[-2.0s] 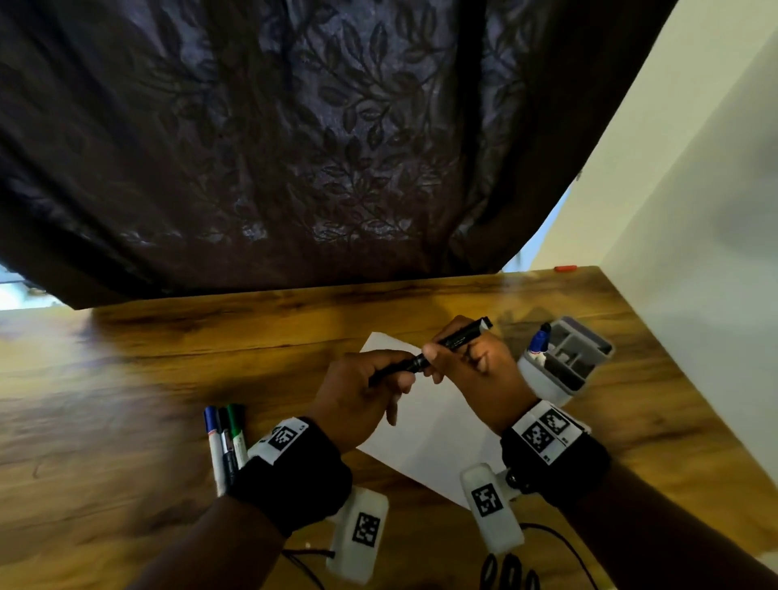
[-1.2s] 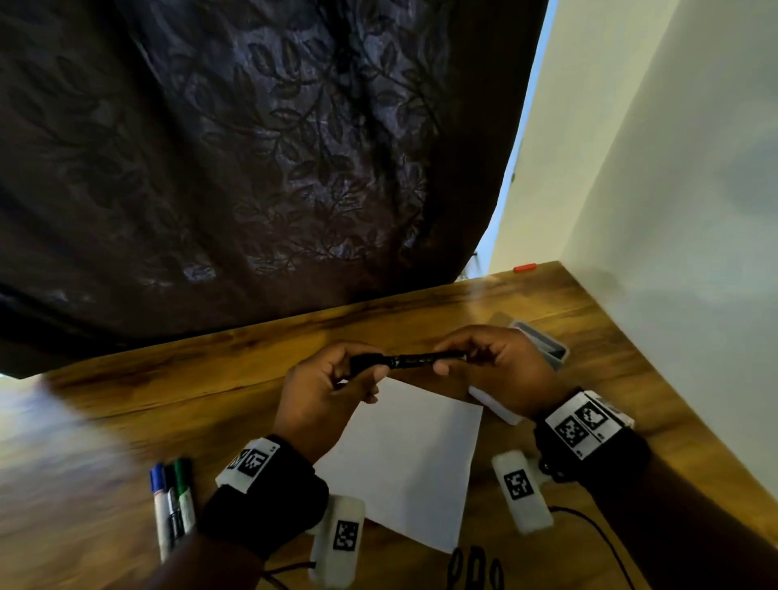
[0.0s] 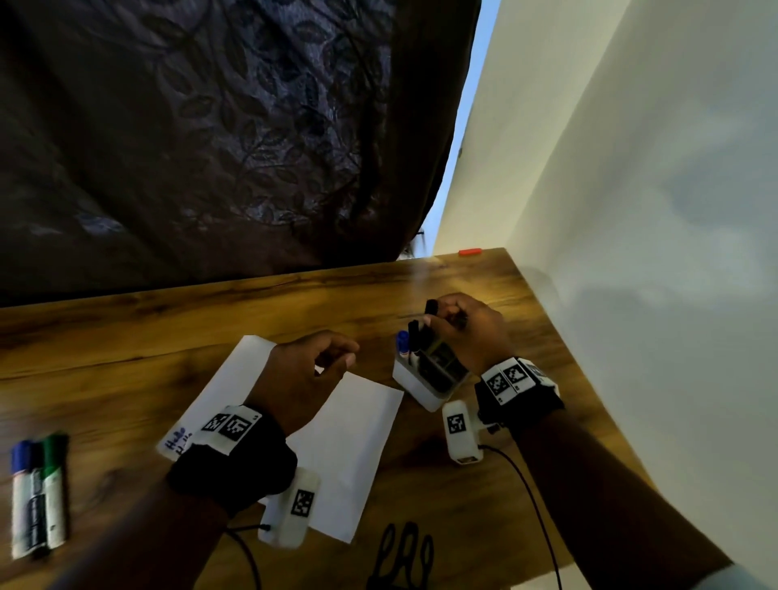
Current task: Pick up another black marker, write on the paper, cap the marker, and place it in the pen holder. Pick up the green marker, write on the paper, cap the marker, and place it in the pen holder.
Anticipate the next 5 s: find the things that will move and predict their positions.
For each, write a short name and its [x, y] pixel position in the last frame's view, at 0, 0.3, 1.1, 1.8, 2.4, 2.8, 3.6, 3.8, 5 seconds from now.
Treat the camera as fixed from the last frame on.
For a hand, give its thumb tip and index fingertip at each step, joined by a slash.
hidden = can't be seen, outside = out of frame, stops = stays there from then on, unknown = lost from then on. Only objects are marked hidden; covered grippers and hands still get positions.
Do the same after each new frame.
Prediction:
black marker: [429, 324] [431, 321] [441, 311] stops
white marker with green cap: [55, 490] [55, 490] [55, 490] [65, 473] [152, 442] [238, 454] [357, 327] [283, 376] [232, 432]
left hand: [354, 354]/[358, 346] [328, 362]/[334, 355] outside outside [105, 478]/[118, 456] [184, 475]/[196, 465] [64, 433]/[67, 428] [147, 427]/[130, 417] [181, 446]/[149, 431]
right hand: [427, 316]/[434, 307] [439, 313]/[445, 299] [30, 479]/[28, 477] [62, 512]/[62, 475] [166, 421]/[155, 425] [177, 453]/[166, 481] [331, 311]/[317, 333] [249, 379]/[249, 378] [202, 448]/[211, 441]

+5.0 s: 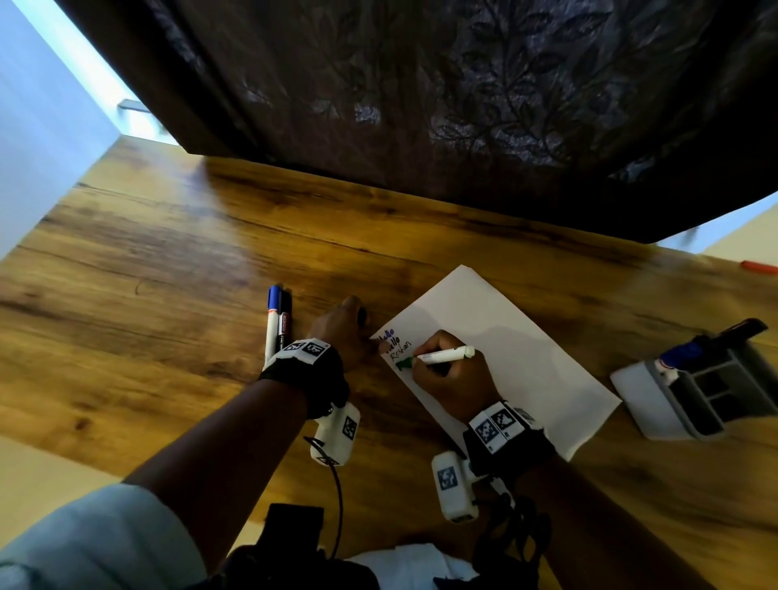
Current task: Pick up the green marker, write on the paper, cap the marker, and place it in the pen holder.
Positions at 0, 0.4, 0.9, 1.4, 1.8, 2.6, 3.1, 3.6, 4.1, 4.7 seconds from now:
right hand: [414, 361]/[421, 357] [421, 362]/[428, 359] [421, 361]/[423, 347] [416, 366]/[424, 359] [421, 364]/[428, 357] [421, 367]/[431, 359] [423, 365]/[433, 359] [427, 360]/[436, 355] [426, 362]/[436, 357] [428, 356]/[439, 351]

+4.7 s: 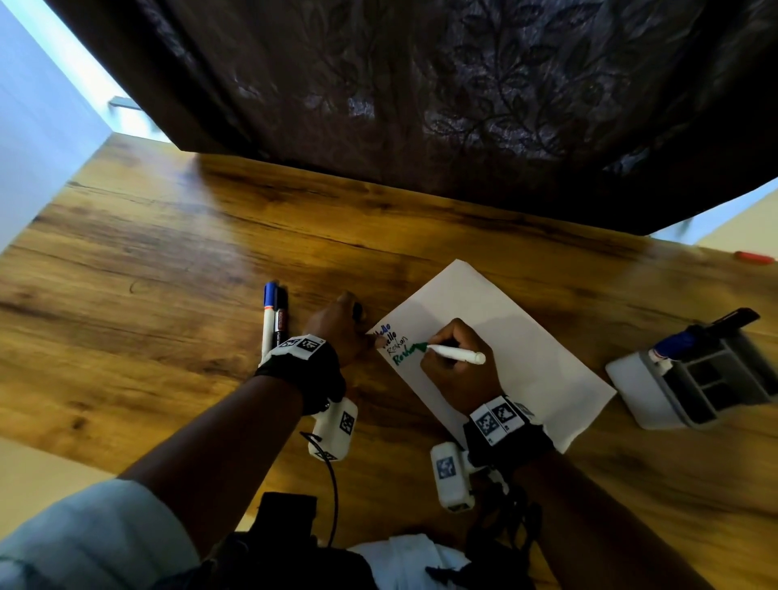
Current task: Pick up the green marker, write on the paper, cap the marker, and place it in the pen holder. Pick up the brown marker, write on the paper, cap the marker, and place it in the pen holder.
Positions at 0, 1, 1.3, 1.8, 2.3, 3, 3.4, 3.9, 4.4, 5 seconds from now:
white marker with green cap: [449, 352] [480, 320] [454, 314] [413, 319] [488, 326] [722, 381] outside [723, 335] stops
left hand: [384, 339]/[360, 317] [372, 309]/[375, 303] [378, 331]/[385, 324] [366, 339]/[383, 335] [444, 338]/[453, 338] [719, 390]/[709, 370] [694, 376]/[695, 367] [650, 366]/[647, 358] [505, 335]/[508, 328] [234, 328]/[239, 324]
right hand: [425, 350]/[436, 345] [463, 320]/[463, 312] [442, 314]/[435, 307] [404, 312]/[402, 316] [488, 315]/[469, 317] [711, 387]/[697, 370] outside [712, 333]/[731, 314] [692, 295]/[715, 270] [290, 352]/[285, 334]

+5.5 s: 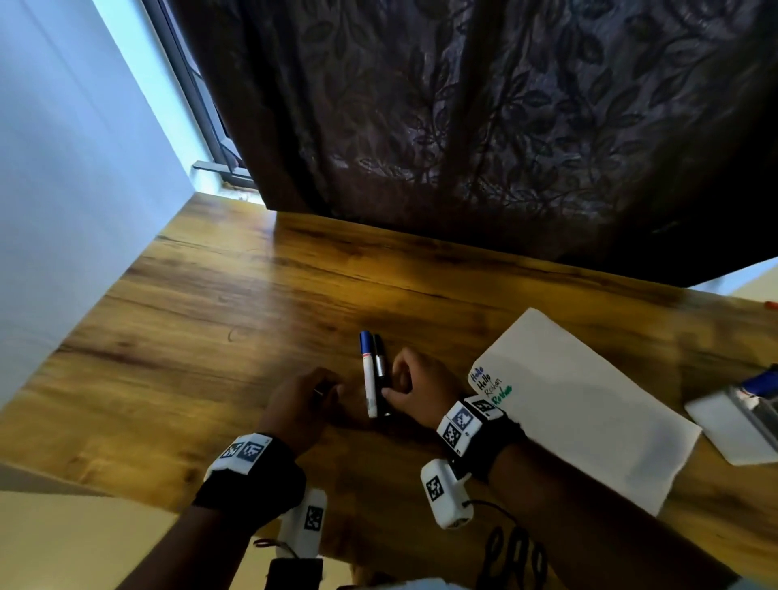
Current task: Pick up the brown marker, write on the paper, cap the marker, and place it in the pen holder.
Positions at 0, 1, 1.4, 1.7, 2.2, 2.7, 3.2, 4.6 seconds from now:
dark brown marker with silver band: [381, 372] [529, 363] [646, 386] [773, 357] [547, 397] [542, 409] stops
left hand: [341, 389]/[344, 386] [502, 375]/[511, 366] [626, 393]/[607, 407] [522, 341]/[511, 360] [492, 398]/[468, 372] [491, 399]/[472, 374] stops
right hand: [384, 393]/[395, 375] [536, 357]/[533, 361] [666, 364]/[647, 415] outside/[741, 367] [535, 403]/[537, 392] [528, 412]/[533, 406] [530, 411]/[533, 406] [529, 405]/[538, 399]

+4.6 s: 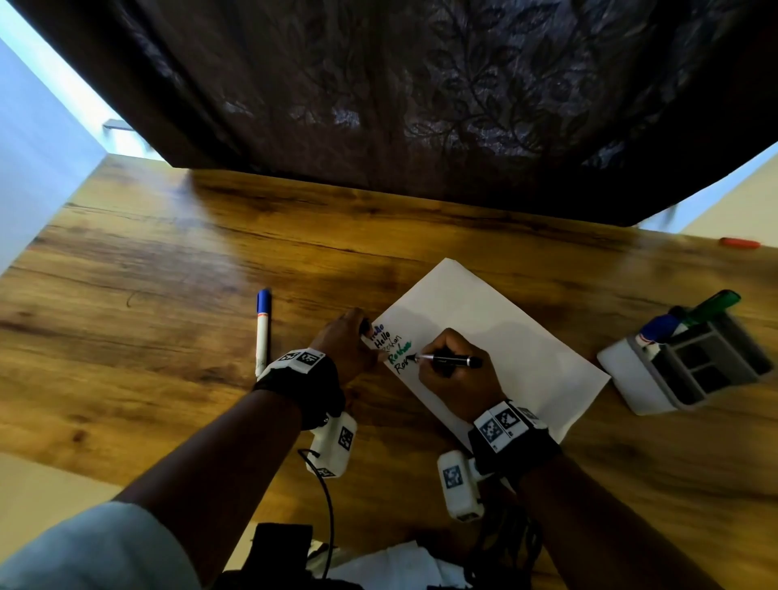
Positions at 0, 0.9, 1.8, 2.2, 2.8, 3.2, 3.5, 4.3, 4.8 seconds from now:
dark brown marker with silver band: [444, 359] [448, 360] [484, 315] [444, 300] [414, 301] [420, 294] [444, 277] [682, 341] outside
white sheet of paper: [484, 358] [484, 358] [484, 358] [484, 358] [493, 328] [500, 312] stops
left hand: [386, 355]/[369, 334] [385, 356]/[370, 334] [369, 328]/[366, 326] [375, 333]/[388, 332] [367, 321]/[376, 321] [374, 328]/[383, 338] [413, 316]/[410, 335] [693, 344]/[703, 313] [661, 357]/[665, 335]
right hand: [420, 361]/[432, 355] [423, 360]/[436, 357] [473, 313]/[463, 317] [435, 300]/[423, 297] [393, 298]/[386, 310] [399, 287]/[391, 312] [429, 277]/[418, 294] [703, 361]/[678, 351] outside

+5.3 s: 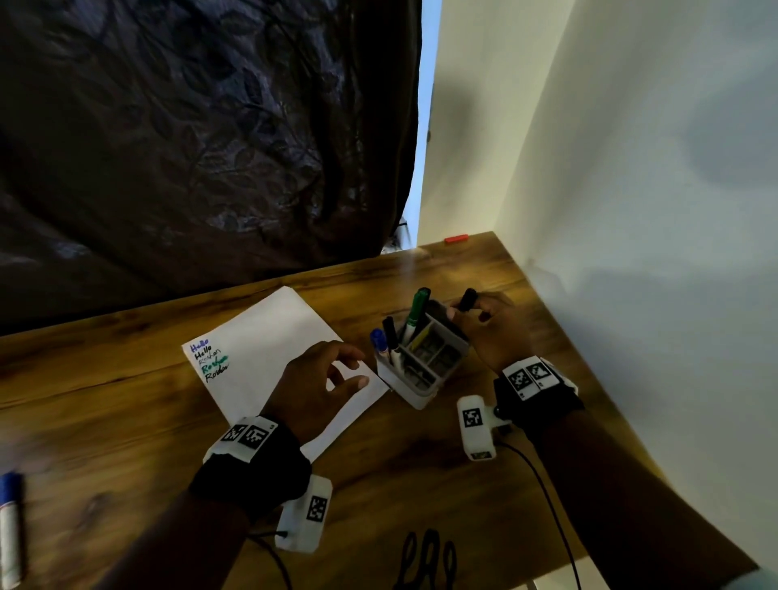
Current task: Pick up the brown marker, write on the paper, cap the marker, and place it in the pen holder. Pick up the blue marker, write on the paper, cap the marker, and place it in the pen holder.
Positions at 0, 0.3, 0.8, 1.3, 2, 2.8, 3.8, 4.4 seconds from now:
dark brown marker with silver band: [464, 305] [477, 318] [472, 327] [467, 336] stops
white marker with blue cap: [10, 529] [10, 529] [10, 529] [10, 529] [10, 529] [10, 523] [188, 446] [214, 414]
white sheet of paper: [284, 369] [284, 369] [284, 369] [282, 379] [234, 450] [183, 471] stops
left hand: [368, 373]/[363, 354] [357, 378]/[351, 357] [269, 402]/[265, 386] [107, 476]/[107, 462] outside outside [148, 474]/[156, 465] [99, 510]/[96, 493]
right hand: [448, 307]/[451, 310] [452, 312]/[463, 297] [388, 318]/[388, 297] [251, 458]/[241, 413] [245, 536]/[210, 508] outside/[0, 543] [130, 426]/[132, 490] [171, 428]/[177, 420]

